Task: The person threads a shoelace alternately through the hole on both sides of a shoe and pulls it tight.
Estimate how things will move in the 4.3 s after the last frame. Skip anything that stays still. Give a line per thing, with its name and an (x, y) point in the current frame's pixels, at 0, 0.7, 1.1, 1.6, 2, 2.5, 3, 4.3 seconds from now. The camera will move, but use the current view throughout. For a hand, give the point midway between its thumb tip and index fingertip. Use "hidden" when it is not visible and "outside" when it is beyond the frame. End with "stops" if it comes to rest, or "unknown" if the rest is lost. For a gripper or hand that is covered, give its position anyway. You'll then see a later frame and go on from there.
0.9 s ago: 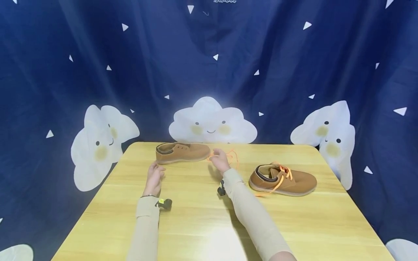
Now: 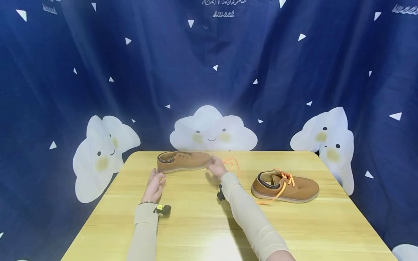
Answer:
brown leather shoe: (184, 161) (184, 169) (186, 176) (200, 193) (213, 200) (218, 201) (217, 202) (214, 203)
orange shoelace: (232, 165) (232, 165) (232, 165) (232, 165) (232, 165) (232, 165) (232, 165) (221, 171)
left hand: (157, 174) (157, 177) (160, 188) (169, 204) (182, 207) (191, 209) (189, 208) (185, 200)
right hand: (207, 163) (207, 167) (208, 173) (225, 192) (237, 203) (245, 205) (236, 176) (223, 176)

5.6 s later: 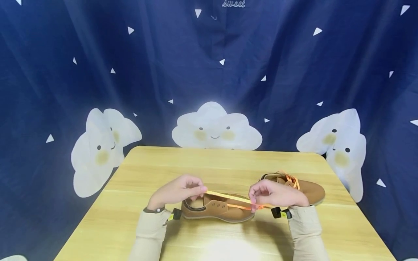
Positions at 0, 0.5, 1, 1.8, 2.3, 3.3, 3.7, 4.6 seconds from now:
orange shoelace: (235, 199) (227, 219) (241, 213) (236, 224) (235, 226) (234, 230) (233, 231) (234, 227)
left hand: (202, 196) (216, 205) (201, 200) (203, 204) (209, 208) (217, 193) (220, 201) (224, 203)
right hand: (251, 205) (221, 213) (245, 222) (237, 227) (222, 223) (229, 222) (224, 219) (225, 205)

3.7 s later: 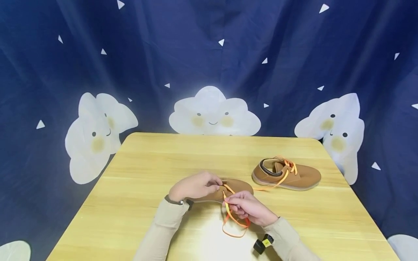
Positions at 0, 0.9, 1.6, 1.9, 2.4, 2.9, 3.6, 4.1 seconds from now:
orange shoelace: (233, 216) (233, 212) (231, 206) stops
left hand: (219, 188) (224, 189) (227, 169) (223, 176) (220, 177) (219, 177) (223, 172) (221, 171)
right hand: (223, 205) (224, 191) (225, 177) (229, 172) (225, 183) (223, 182) (225, 180) (222, 173)

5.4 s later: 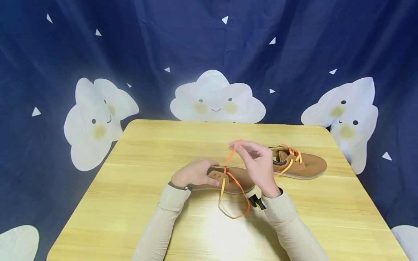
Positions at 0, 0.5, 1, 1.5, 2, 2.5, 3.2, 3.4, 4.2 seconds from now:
orange shoelace: (227, 176) (227, 175) (229, 174) (228, 174) (228, 180) (224, 187) (224, 192) (228, 187) (228, 183)
left hand: (218, 175) (218, 177) (218, 170) (216, 170) (213, 180) (214, 180) (216, 182) (218, 181) (220, 165)
right hand: (233, 146) (243, 150) (253, 145) (245, 155) (228, 176) (227, 184) (223, 186) (228, 178) (241, 186)

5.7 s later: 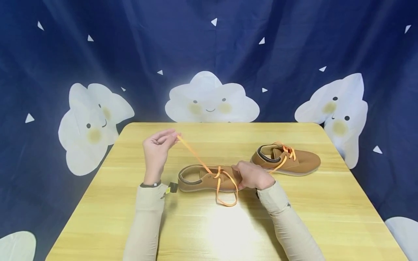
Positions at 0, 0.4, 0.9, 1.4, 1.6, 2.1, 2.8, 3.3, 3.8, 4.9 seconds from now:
left hand: (175, 134) (174, 166) (203, 167) (206, 175) (206, 175) (205, 175) (203, 175) (205, 176) (201, 179) (187, 156)
right hand: (237, 185) (237, 185) (216, 173) (220, 175) (221, 175) (217, 178) (218, 180) (217, 179) (216, 180) (229, 174)

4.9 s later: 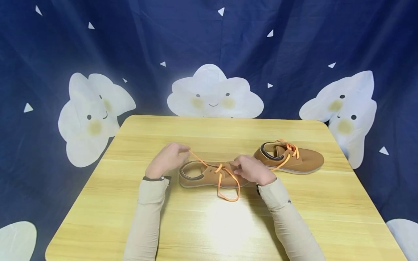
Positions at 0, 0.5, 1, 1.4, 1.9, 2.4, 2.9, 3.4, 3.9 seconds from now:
orange shoelace: (220, 173) (221, 173) (221, 173) (222, 180) (224, 199) (230, 189) (229, 147) (221, 162) (222, 161)
left hand: (189, 152) (189, 163) (193, 152) (204, 152) (222, 172) (220, 176) (223, 175) (226, 161) (227, 156)
right hand: (231, 171) (228, 172) (234, 176) (240, 163) (255, 195) (250, 193) (241, 124) (226, 134) (217, 148)

